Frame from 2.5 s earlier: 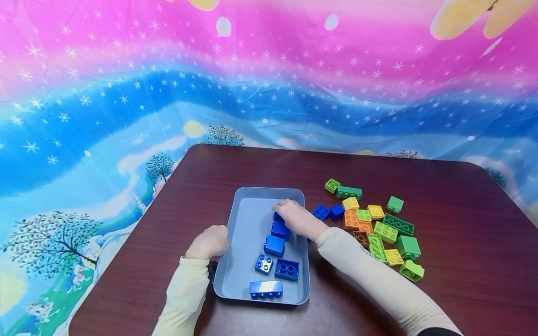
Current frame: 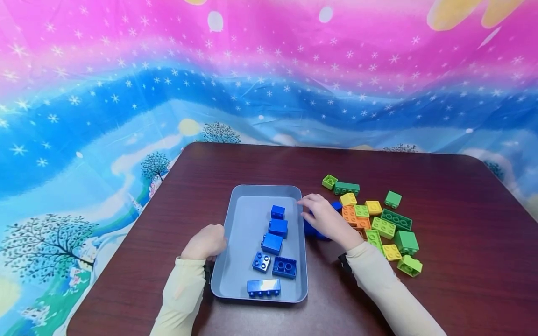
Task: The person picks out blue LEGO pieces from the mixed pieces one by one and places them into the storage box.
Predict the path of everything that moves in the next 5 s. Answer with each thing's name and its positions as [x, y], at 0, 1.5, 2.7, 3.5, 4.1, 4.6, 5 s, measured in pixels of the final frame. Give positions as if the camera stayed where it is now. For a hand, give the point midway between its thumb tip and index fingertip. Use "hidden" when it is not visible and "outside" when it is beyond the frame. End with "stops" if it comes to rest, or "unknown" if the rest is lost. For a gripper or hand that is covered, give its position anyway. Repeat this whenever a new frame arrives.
tall blue brick: [323, 233] [323, 233] [322, 230] [325, 228] [324, 221] [323, 217] [319, 217]
right hand: [302, 210] [321, 230] [323, 235] [326, 231] [325, 225] [321, 221] [316, 220]

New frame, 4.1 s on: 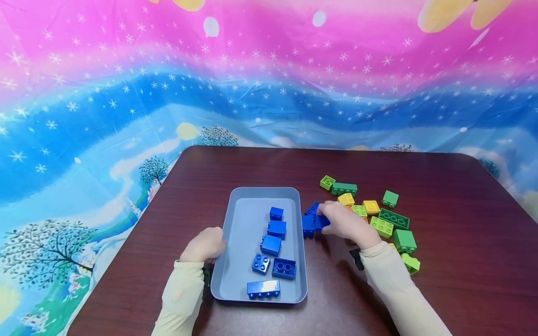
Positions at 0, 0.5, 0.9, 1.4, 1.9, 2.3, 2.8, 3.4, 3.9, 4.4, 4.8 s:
tall blue brick: [322, 221] [321, 217] [316, 218] [309, 221] [298, 229] [291, 240] [283, 256] [282, 264] stops
right hand: [322, 225] [319, 221] [314, 220] [307, 223] [297, 232] [290, 244] [282, 259] [283, 269] [283, 269] [282, 260] [289, 241]

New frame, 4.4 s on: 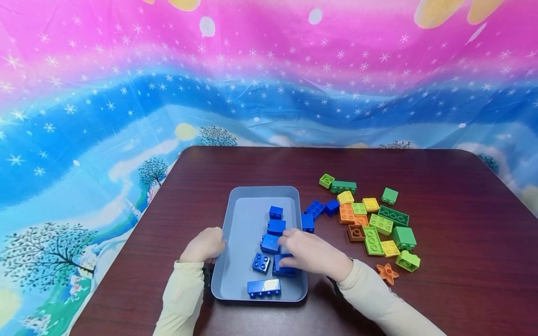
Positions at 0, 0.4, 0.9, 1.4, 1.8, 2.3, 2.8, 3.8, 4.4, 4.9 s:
right hand: [281, 259] [289, 240] [302, 223] [305, 221] [305, 221] [307, 223] [306, 224] [310, 222] [311, 217] [303, 222]

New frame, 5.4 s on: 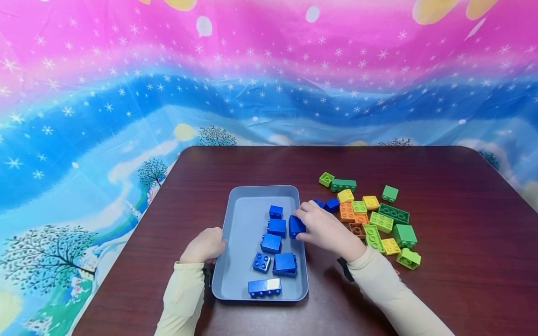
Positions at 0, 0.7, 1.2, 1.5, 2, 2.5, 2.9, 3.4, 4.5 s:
tall blue brick: [297, 227] [295, 235] [294, 239] stops
right hand: [297, 227] [293, 237] [292, 241] [292, 243] [292, 244] [292, 245] [291, 242] [307, 218] [329, 205]

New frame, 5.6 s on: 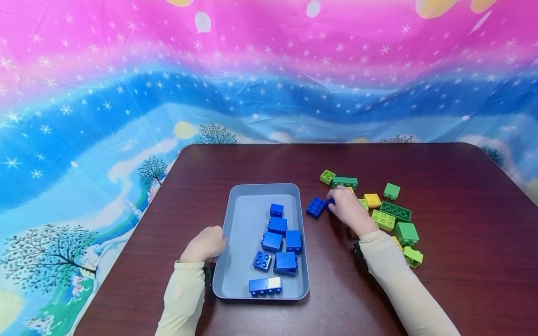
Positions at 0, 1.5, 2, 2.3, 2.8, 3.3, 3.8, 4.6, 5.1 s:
small blue brick: [331, 202] [312, 205] [300, 213] [296, 215] [292, 224] stops
right hand: [331, 203] [311, 206] [300, 213] [297, 218] [292, 226] [292, 228] [292, 228] [299, 217] [306, 212]

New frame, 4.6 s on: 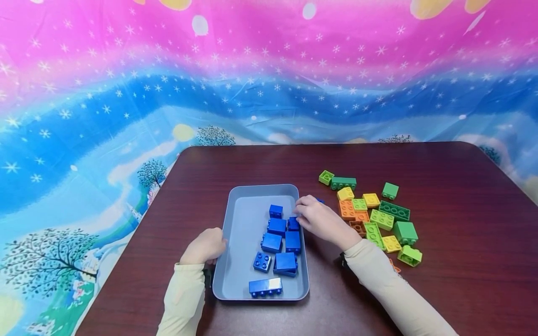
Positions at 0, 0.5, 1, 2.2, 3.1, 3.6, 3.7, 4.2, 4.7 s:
blue studded rectangular brick: [319, 202] [319, 202] [313, 209] [315, 213] [316, 211] [316, 207] [315, 207] [312, 205] [308, 206]
right hand: [298, 217] [306, 212] [310, 210] [314, 216] [315, 214] [314, 211] [314, 211] [310, 210] [306, 212]

